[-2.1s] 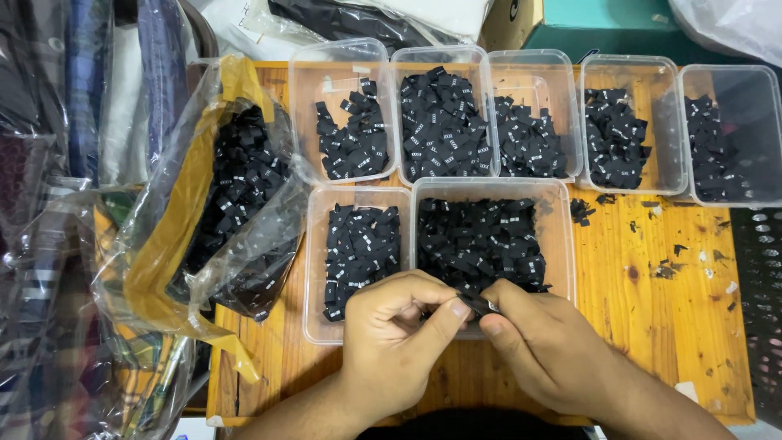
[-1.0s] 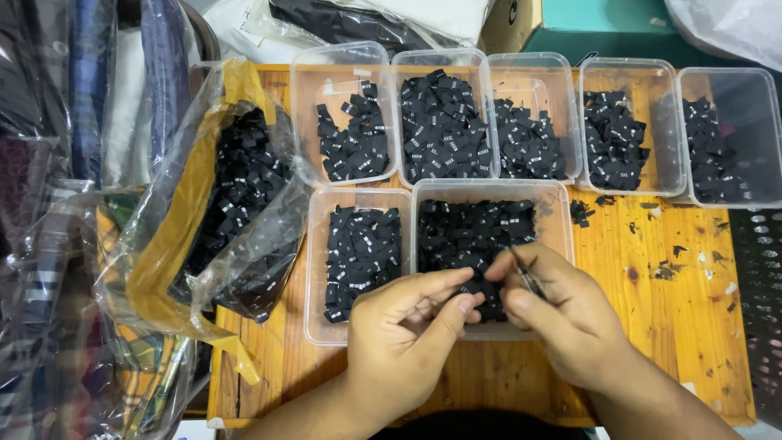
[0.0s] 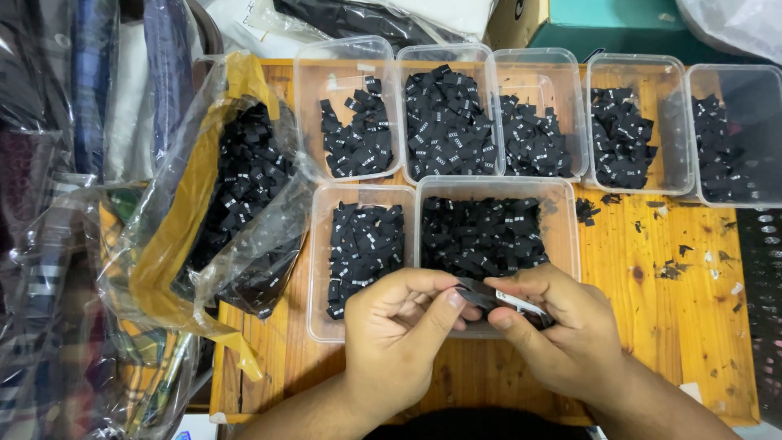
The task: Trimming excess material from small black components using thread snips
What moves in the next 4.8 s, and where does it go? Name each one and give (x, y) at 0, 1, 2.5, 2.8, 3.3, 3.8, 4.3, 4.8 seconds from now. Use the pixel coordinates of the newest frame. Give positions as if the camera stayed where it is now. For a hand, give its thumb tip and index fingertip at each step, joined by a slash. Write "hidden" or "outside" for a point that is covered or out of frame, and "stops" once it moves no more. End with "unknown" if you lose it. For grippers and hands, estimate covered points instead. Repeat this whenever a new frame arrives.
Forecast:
thread snips: (507, 301) (510, 306) (520, 293) (538, 280) (540, 274) (561, 241) (529, 129) (527, 245)
small black label: (461, 288) (464, 293) (470, 288) (479, 292) (496, 285) (516, 244) hidden hidden
left hand: (456, 298)/(459, 289) (459, 302)/(461, 295) (466, 298)/(474, 287) (476, 300)/(460, 257) (477, 299)/(469, 258) (446, 291)/(456, 279) (437, 295)/(447, 273) (430, 292)/(434, 270)
right hand: (498, 316)/(497, 285) (498, 321)/(500, 288) (510, 301)/(508, 277) (517, 295)/(509, 266) (507, 287)/(509, 295) (522, 247)/(524, 263) (513, 137)/(515, 107) (527, 260)/(551, 252)

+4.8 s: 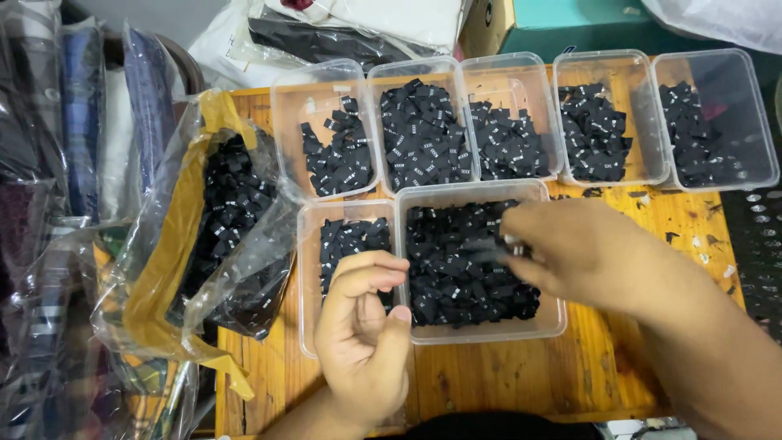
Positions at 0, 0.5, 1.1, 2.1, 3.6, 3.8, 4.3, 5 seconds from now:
thread snips: (503, 247) (479, 275) (520, 239) (517, 272) (456, 305) (455, 305) (500, 284) (495, 267)
small black label: hidden hidden (461, 298) (454, 295) (424, 295) (425, 295) (435, 296) (452, 297)
left hand: (398, 303)/(398, 281) (401, 308)/(402, 282) (458, 307)/(453, 282) (445, 305)/(442, 288) (421, 300)/(425, 304) (421, 299)/(424, 302) (441, 305)/(436, 277) (453, 311)/(443, 296)
right hand: (505, 262)/(527, 252) (512, 273)/(515, 271) (480, 288)/(536, 263) (467, 294)/(472, 295) (457, 322)/(446, 310) (455, 322)/(446, 312) (487, 303)/(474, 284) (473, 286)/(491, 314)

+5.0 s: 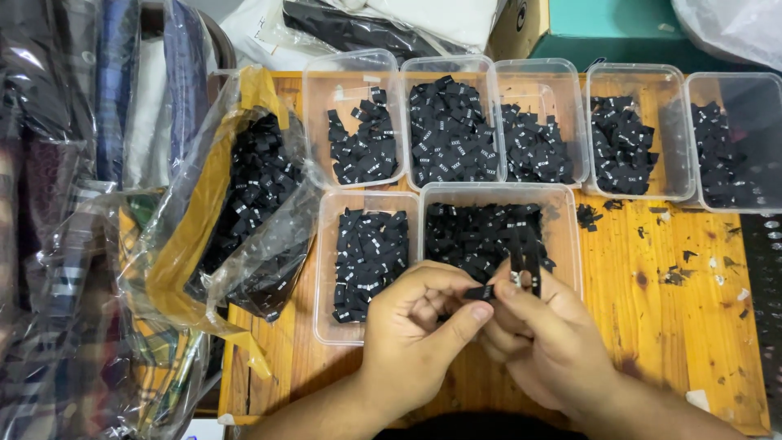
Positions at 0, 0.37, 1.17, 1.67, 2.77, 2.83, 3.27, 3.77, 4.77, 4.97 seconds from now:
thread snips: (525, 266) (518, 306) (513, 295) (508, 302) stops
small black label: (480, 292) (448, 297) (460, 286) (457, 289) (456, 290) (456, 290) (456, 291) (458, 292) stops
left hand: (481, 306)/(472, 290) (459, 300)/(439, 299) (458, 293)/(459, 283) (453, 295)/(456, 286) (454, 295)/(456, 288) (455, 297)/(455, 288) (455, 296)/(458, 290) (456, 297)/(460, 297) stops
right hand: (502, 283)/(517, 313) (534, 295)/(500, 287) (511, 310)/(505, 281) (502, 318)/(502, 289) (503, 319)/(499, 290) (503, 318)/(499, 290) (502, 321)/(501, 292) stops

